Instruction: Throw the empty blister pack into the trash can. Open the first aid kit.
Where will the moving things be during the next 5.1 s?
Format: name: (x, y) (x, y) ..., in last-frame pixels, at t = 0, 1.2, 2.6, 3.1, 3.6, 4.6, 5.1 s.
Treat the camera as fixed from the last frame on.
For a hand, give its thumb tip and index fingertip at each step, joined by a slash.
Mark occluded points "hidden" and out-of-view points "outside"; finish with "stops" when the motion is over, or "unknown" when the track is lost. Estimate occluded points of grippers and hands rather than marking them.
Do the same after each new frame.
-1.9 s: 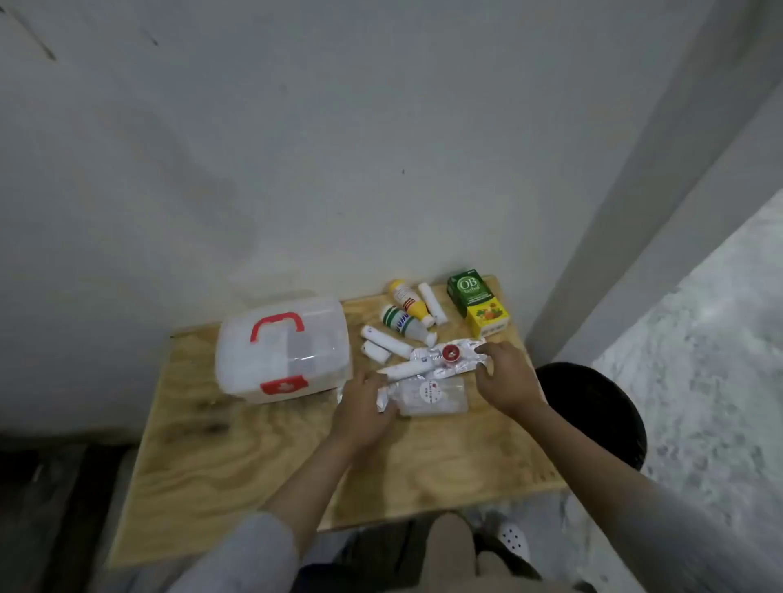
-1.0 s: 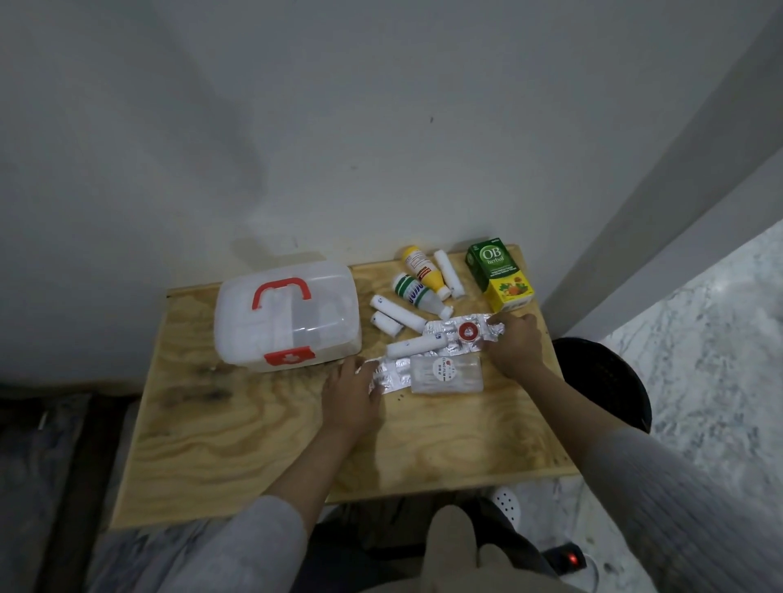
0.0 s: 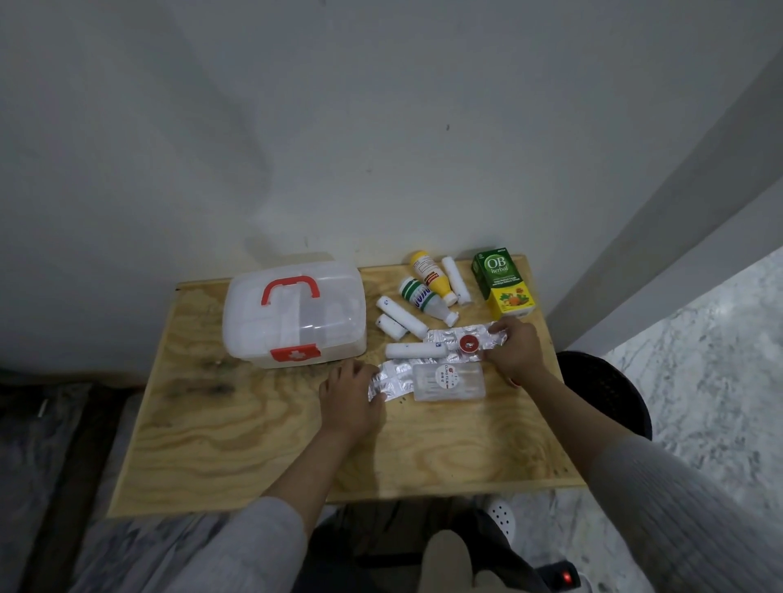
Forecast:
silver blister pack: (394, 381) (371, 385) (642, 431) hidden hidden hidden hidden
silver blister pack: (465, 342) (487, 319) (642, 430) hidden hidden hidden hidden
white first aid kit with clear lid and red handle: (295, 315) (295, 315) (295, 315) (295, 315) (295, 315) (296, 331) (299, 331)
left hand: (383, 392)/(377, 367) (371, 401)/(363, 378) (615, 445)/(621, 410) (389, 400)/(384, 371) (295, 372)/(221, 336) (288, 367)/(211, 339) (280, 350)/(212, 328)
right hand: (474, 359)/(489, 336) (503, 330)/(517, 301) (644, 456)/(660, 448) (455, 383)/(458, 367) (304, 371)/(295, 339) (304, 345)/(304, 336) (281, 253)/(279, 242)

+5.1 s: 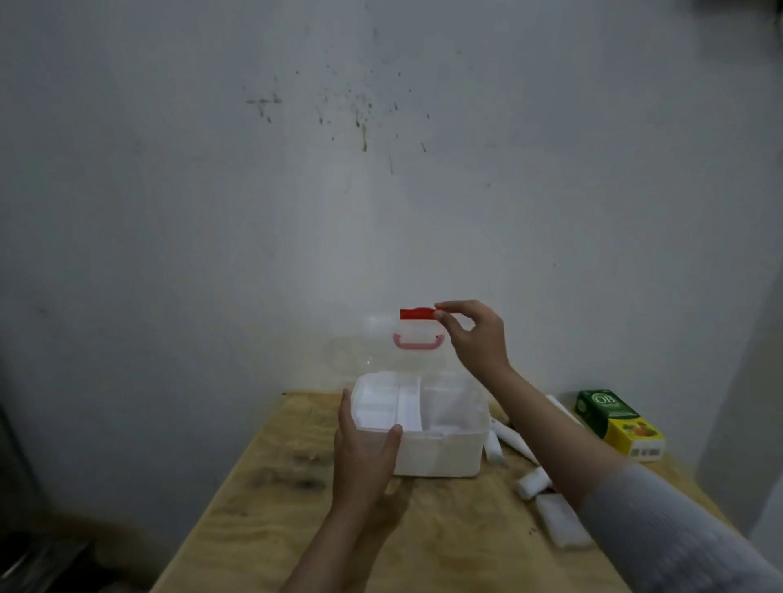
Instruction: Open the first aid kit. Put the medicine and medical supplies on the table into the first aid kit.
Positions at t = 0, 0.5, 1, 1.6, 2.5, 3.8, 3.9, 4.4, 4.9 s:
green and yellow medicine box: (619, 424) (619, 424) (619, 424) (616, 419) (466, 406) (431, 417) stops
clear plastic case with round sticker: (563, 521) (563, 521) (563, 521) (563, 521) (563, 521) (563, 521) (563, 521) (581, 541) (555, 488)
left hand: (403, 422)/(348, 385) (400, 426)/(358, 389) (400, 429)/(360, 391) (398, 425)/(361, 391) (428, 420)/(382, 387) (412, 416)/(367, 386) (412, 416)/(367, 387) (416, 420)/(370, 394) (417, 419)/(373, 391)
right hand: (438, 312)/(436, 306) (439, 316)/(447, 290) (522, 385)/(516, 374) (628, 442)/(627, 424) (487, 400)/(476, 388) (602, 494)/(587, 460) (630, 522)/(613, 478) (609, 588)/(604, 543) (589, 524)/(596, 496)

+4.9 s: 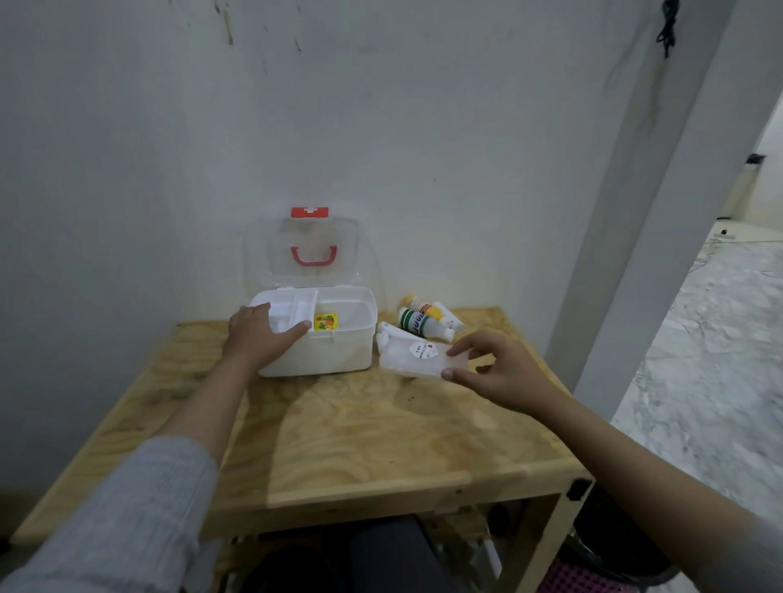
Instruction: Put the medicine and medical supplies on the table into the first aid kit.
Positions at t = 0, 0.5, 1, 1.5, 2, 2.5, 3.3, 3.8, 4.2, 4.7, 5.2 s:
clear plastic case with round sticker: (422, 357) (338, 301) (327, 310) (327, 311) hidden hidden hidden hidden hidden hidden hidden
white bottle with green label: (425, 324) (425, 324) (425, 324) (425, 324) (425, 324) (423, 322) (340, 318) stops
right hand: (443, 375)/(450, 356) (353, 305)/(355, 288) (327, 324)/(340, 309) (338, 325)/(326, 305) (408, 296)/(409, 291) (447, 333)/(445, 325) (346, 301)/(348, 293) (346, 311)/(343, 305) (418, 337)/(417, 329) (421, 347)/(427, 346) (410, 358)/(407, 337)

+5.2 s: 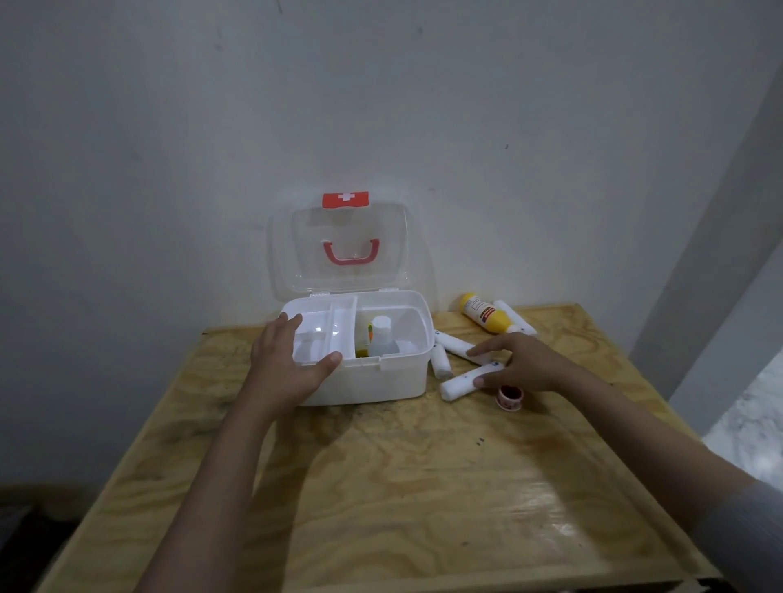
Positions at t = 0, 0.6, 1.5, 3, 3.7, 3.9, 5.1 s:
long white bandage roll: (472, 381) (489, 334) (411, 315) (411, 325) stops
long white bandage roll: (462, 348) (483, 302) (401, 313) stops
red and white tape roll: (621, 410) (621, 410) (621, 410) (568, 395) (528, 393) (528, 394) hidden
right hand: (474, 382)/(468, 351) (497, 348)/(496, 324) (420, 310)/(402, 299) (551, 410)/(540, 394) (502, 394)/(511, 396) (501, 393)/(510, 397) (498, 399)/(491, 387)

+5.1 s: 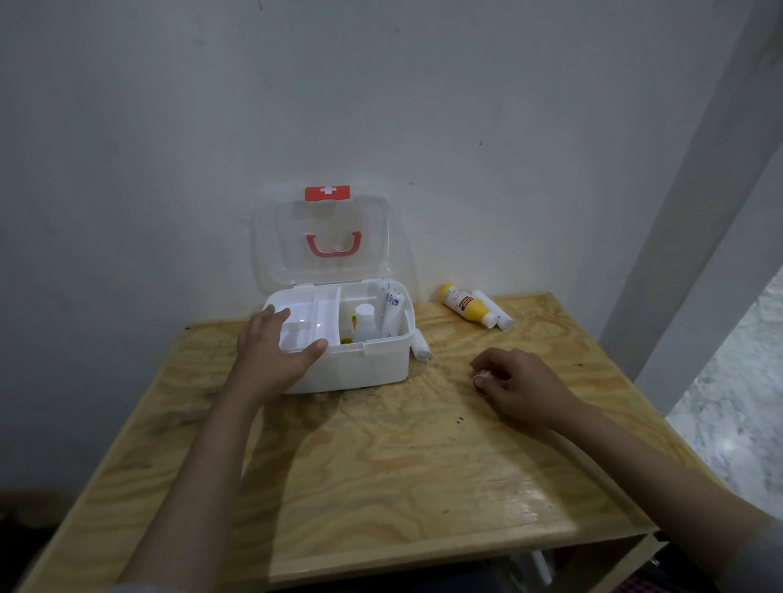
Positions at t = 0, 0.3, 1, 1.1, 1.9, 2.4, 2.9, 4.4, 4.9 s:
yellow bottle with white cap: (467, 304) (467, 304) (467, 304) (467, 304) (467, 304) (467, 304) (467, 304) (468, 300) (395, 302)
red and white tape roll: hidden hidden hidden hidden (508, 366) (451, 290) (295, 300) (298, 305) (298, 305)
red and white tape roll: (483, 380) (483, 386) (493, 385) (494, 385) (491, 377) (435, 302) (277, 308) (277, 315) (277, 315)
left hand: (323, 338)/(287, 305) (323, 337)/(287, 304) (324, 338)/(288, 305) (324, 338)/(288, 305) (323, 339)/(287, 306) (307, 335)/(261, 302) (302, 337)/(258, 305) (300, 341)/(267, 309) (300, 340)/(267, 309)
right hand: (476, 380)/(470, 370) (479, 374)/(471, 371) (477, 375)/(491, 375) (478, 373)/(494, 375) (485, 392)/(486, 374) (430, 316)/(441, 308) (270, 313)/(282, 306) (488, 309)/(488, 300) (410, 276)/(415, 265)

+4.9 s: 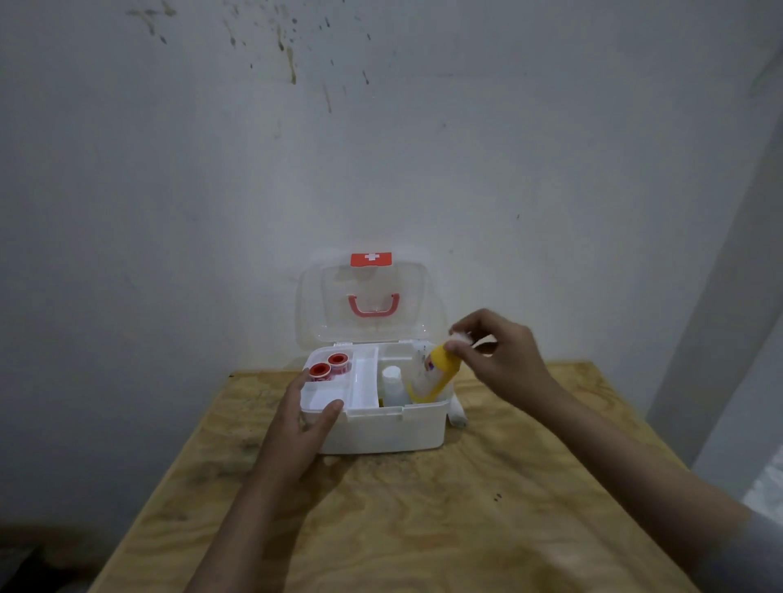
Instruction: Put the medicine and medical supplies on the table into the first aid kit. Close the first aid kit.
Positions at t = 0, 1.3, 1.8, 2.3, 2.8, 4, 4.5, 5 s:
yellow bottle with white cap: (437, 370) (424, 388) stops
long white bandage roll: hidden (418, 324) (365, 367) (362, 380) stops
short white bandage roll: (456, 413) (456, 413) (456, 413) (456, 413) (468, 403) (323, 396) stops
right hand: (450, 343)/(455, 333) (430, 341)/(427, 333) (356, 392)/(363, 386) (471, 400)/(469, 378) (470, 411)/(469, 406) (384, 295)/(390, 270) (390, 289)/(397, 252) (382, 276)/(385, 267)

